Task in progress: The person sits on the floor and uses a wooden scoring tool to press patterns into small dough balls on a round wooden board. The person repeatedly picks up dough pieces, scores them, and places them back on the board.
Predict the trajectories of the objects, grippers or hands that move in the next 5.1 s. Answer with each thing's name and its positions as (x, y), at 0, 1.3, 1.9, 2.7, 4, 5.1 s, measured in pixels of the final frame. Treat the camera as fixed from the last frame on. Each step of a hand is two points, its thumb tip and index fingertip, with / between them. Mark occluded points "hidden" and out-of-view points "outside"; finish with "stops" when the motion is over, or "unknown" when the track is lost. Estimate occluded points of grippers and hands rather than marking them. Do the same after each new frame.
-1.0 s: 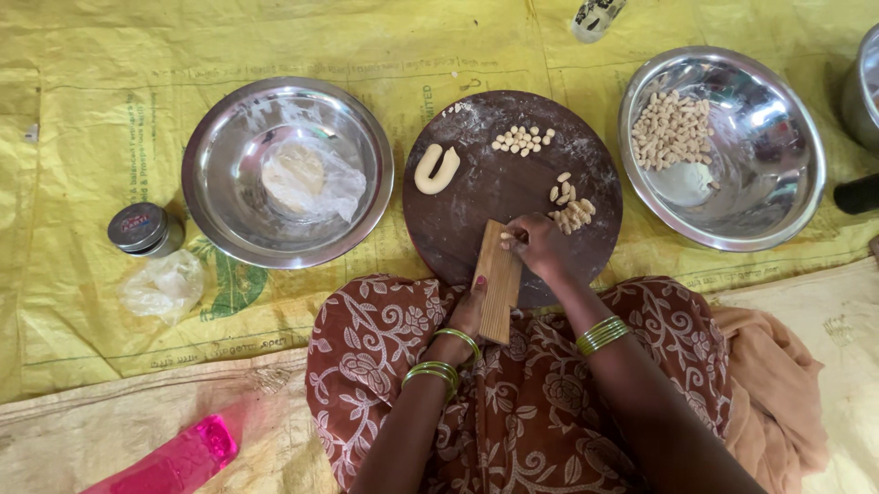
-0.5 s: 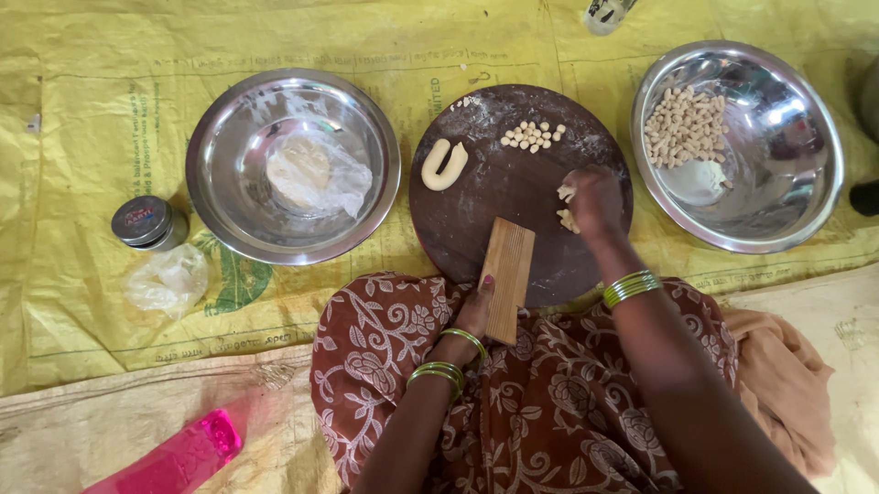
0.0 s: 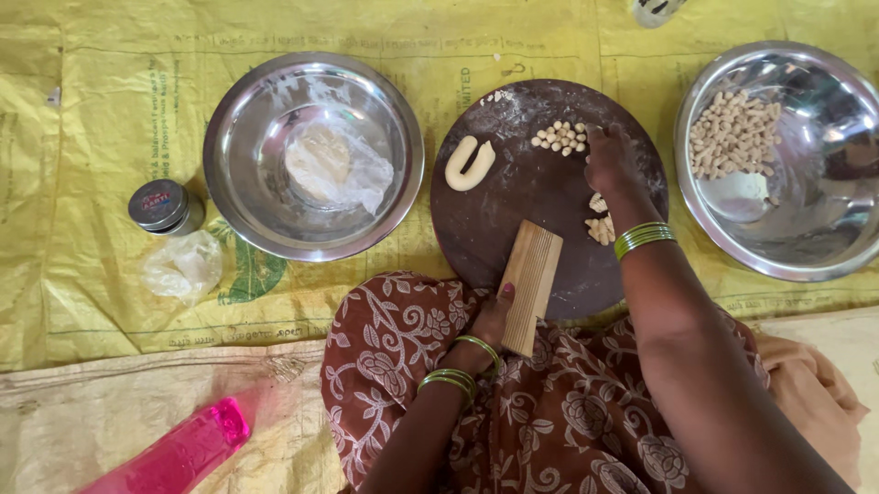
small dough ball: hidden (601, 131) (601, 131) (601, 131) (601, 131) (558, 243)
right hand: (594, 163)/(591, 128) (547, 263)/(551, 249) (537, 263)/(540, 240) (541, 244)/(550, 226) (627, 185)/(620, 173) (554, 242)/(556, 234)

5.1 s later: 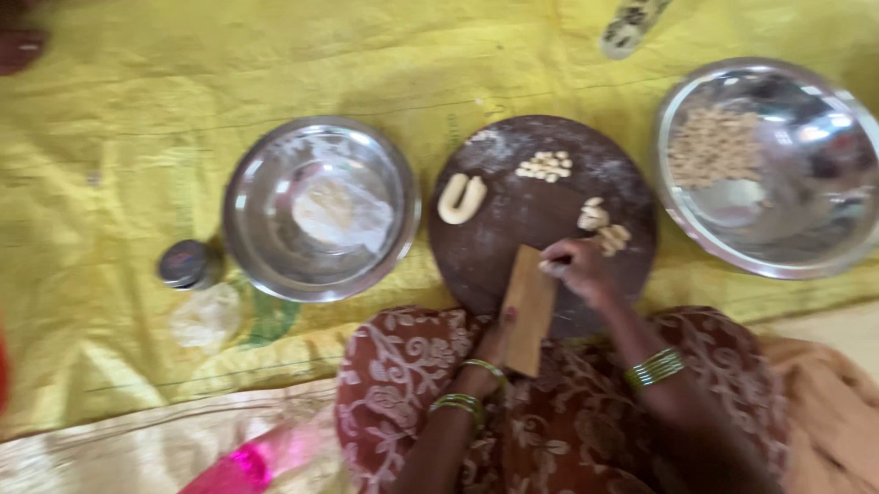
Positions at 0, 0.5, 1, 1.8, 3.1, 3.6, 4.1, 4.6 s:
small dough ball: (547, 266) (543, 281) (532, 270) (535, 253) hidden hidden hidden hidden
small dough ball: hidden hidden hidden hidden hidden (561, 191) (541, 274) (533, 279)
right hand: (544, 266)/(545, 258) (540, 283)/(544, 275) (528, 271)/(540, 236) (542, 248)/(541, 244) (586, 186)/(580, 183) (556, 186)/(559, 181) (536, 277)/(538, 272) (531, 284)/(541, 276)

